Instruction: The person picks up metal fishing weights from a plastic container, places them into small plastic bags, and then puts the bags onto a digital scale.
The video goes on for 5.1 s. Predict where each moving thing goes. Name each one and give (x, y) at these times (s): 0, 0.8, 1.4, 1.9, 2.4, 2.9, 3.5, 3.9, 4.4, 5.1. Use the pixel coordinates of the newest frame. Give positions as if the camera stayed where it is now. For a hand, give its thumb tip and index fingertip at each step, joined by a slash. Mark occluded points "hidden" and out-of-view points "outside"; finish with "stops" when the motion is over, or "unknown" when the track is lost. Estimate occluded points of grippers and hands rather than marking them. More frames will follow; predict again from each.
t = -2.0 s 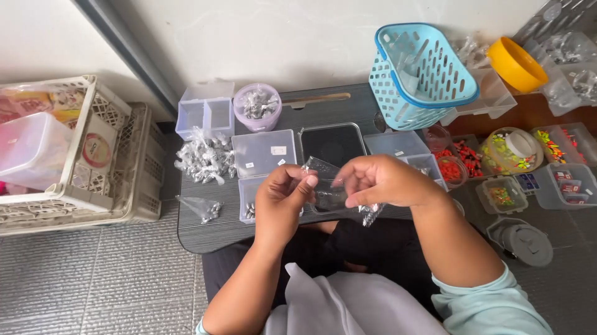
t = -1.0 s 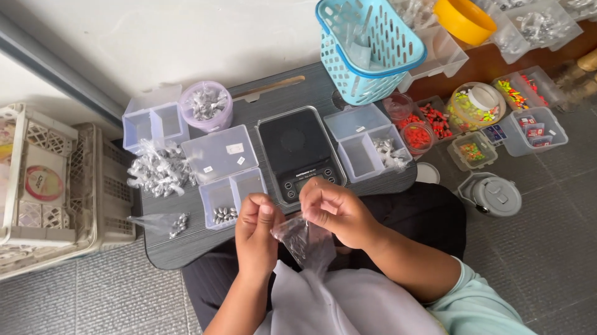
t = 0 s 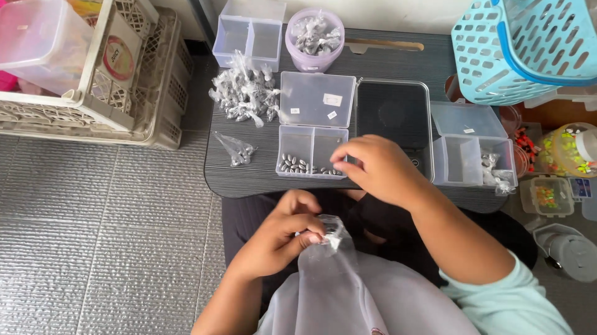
small clear plastic bag: (328, 233) (289, 202) (290, 184) (277, 183) (273, 181) (270, 185) (277, 181) (269, 171) (270, 177) (275, 178)
left hand: (321, 234)/(325, 237) (276, 198)/(288, 198) (272, 174)/(290, 173) (261, 174)/(277, 162) (255, 165)/(258, 142) (255, 165)/(263, 151) (253, 181)/(267, 176) (252, 178)/(262, 169) (267, 185)/(270, 168) (257, 182)/(271, 164)
right hand: (338, 165)/(335, 160) (332, 156)/(333, 155) (340, 147)/(339, 138) (285, 173)/(280, 175) (290, 170)/(283, 152) (281, 192)/(263, 168) (336, 153)/(334, 147) (328, 169)/(323, 159) (319, 150)/(318, 148) (283, 170)/(273, 154)

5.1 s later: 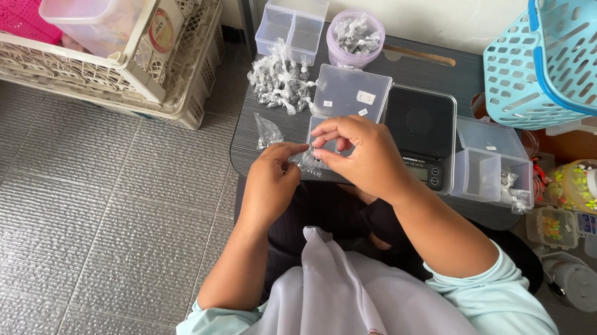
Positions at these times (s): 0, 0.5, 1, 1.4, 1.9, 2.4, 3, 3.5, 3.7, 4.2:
left hand: (289, 163)/(304, 149) (291, 167)/(306, 149) (287, 165)/(302, 145) (291, 168)/(304, 145) (295, 171)/(305, 145) (296, 171)/(306, 146) (295, 170)/(305, 142) (300, 171)/(307, 146) (295, 174)/(304, 149) (296, 173)/(306, 148)
right hand: (319, 154)/(315, 137) (345, 160)/(347, 158) (347, 165)/(346, 159) (359, 164)/(353, 160) (352, 162)/(355, 158) (331, 146)/(328, 140) (351, 161)/(351, 159) (315, 163)/(313, 148) (359, 144)/(354, 140) (346, 160)/(348, 153)

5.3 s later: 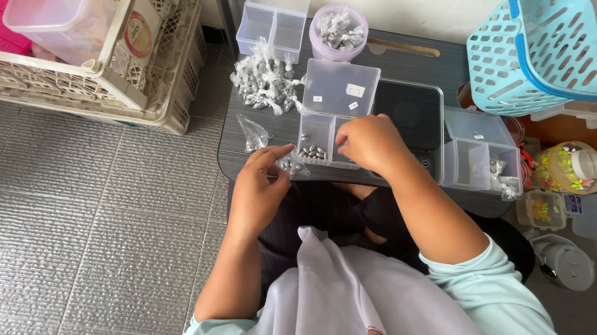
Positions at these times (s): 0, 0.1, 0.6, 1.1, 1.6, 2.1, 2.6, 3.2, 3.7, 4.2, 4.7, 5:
right hand: (344, 150)/(340, 148) (337, 159)/(334, 152) (334, 153)/(335, 150) (311, 155)/(313, 152) (309, 153)/(306, 148) (355, 148)/(350, 144) (354, 160)/(350, 152) (351, 156)/(348, 152) (303, 153)/(292, 135) (321, 146)/(318, 137) (351, 164)/(343, 162) (349, 166)/(340, 162)

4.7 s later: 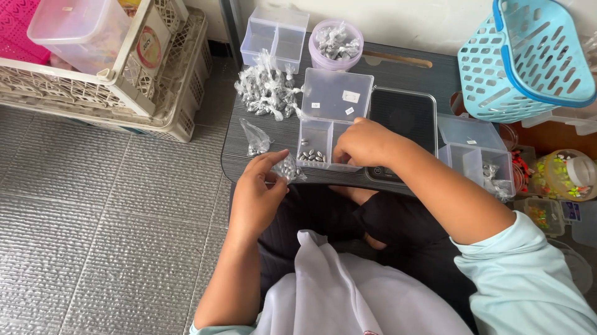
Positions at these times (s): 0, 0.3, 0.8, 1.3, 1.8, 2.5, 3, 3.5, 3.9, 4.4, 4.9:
small clear plastic bag: (288, 168) (285, 166) (276, 161) (269, 165) (258, 153) (246, 152) (251, 159) stops
small clear plastic bag: hidden hidden hidden hidden hidden hidden hidden hidden (382, 204) (372, 213) (381, 213)
left hand: (282, 181)/(286, 152) (283, 177)/(285, 150) (269, 172)/(263, 154) (262, 168)/(254, 143) (240, 149)/(241, 130) (271, 143)/(216, 138) (268, 140)/(229, 134) (287, 148)/(230, 150) (390, 213)/(367, 163) (363, 200)/(353, 199) (359, 217)/(361, 214)
right hand: (349, 168)/(341, 166) (347, 169)/(339, 166) (324, 147)/(323, 142) (281, 173)/(291, 169) (278, 146)/(285, 141) outside (501, 77)/(509, 71) unknown

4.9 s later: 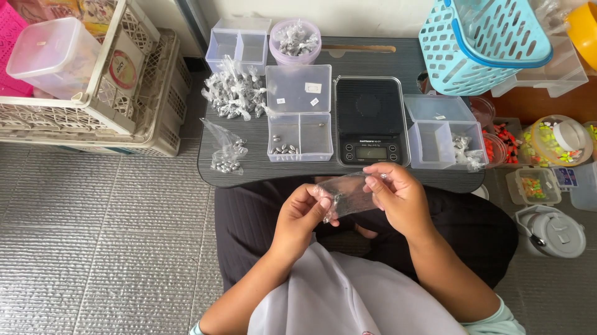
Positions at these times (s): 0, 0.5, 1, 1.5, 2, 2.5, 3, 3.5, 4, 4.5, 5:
small clear plastic bag: (347, 195) (328, 203) (297, 196) (295, 202) (296, 196) (329, 116) (371, 99) (366, 98) (367, 100) (372, 80) (366, 97)
oval metal fishing weight: (277, 138) (277, 138) (277, 138) (277, 134) (284, 128) (363, 78) (376, 73) (375, 66) hidden hidden hidden
left hand: (325, 200)/(328, 197) (331, 204)/(321, 208) (285, 203)/(293, 201) (289, 204)/(293, 200) (282, 198)/(290, 192) (319, 115)/(328, 100) (362, 87)/(371, 74) (357, 85)/(367, 71) (364, 83)/(370, 71) (365, 75)/(369, 66) (365, 73)/(366, 75)
right hand: (372, 178)/(368, 169) (335, 208)/(336, 209) (298, 169)/(298, 170) (281, 141)/(281, 136) (287, 133)/(282, 128) (366, 84)/(362, 71) (380, 75)/(373, 68) (377, 72)/(371, 53) (373, 72)/(366, 57) (339, 119)/(336, 114) (287, 141)/(295, 139)

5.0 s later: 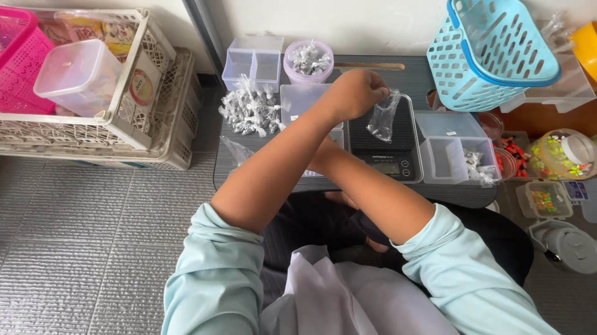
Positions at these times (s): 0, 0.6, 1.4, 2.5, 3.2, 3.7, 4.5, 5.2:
small clear plastic bag: (383, 116) (379, 110) hidden (370, 113) (372, 111) (370, 115) (373, 105) (371, 107)
left hand: (383, 93)/(383, 96) (369, 98)/(385, 91) (361, 101)/(373, 87) (355, 99)/(372, 95) (361, 103)/(379, 92) (359, 106)/(378, 98) (362, 99)/(380, 88) (362, 99)/(375, 86)
right hand: (306, 159)/(313, 157) (333, 167)/(342, 161) (349, 117)/(357, 113) (316, 155)/(320, 150) (323, 147)/(327, 145) (291, 160)/(301, 153) (294, 158)/(304, 149) (385, 87)/(388, 81)

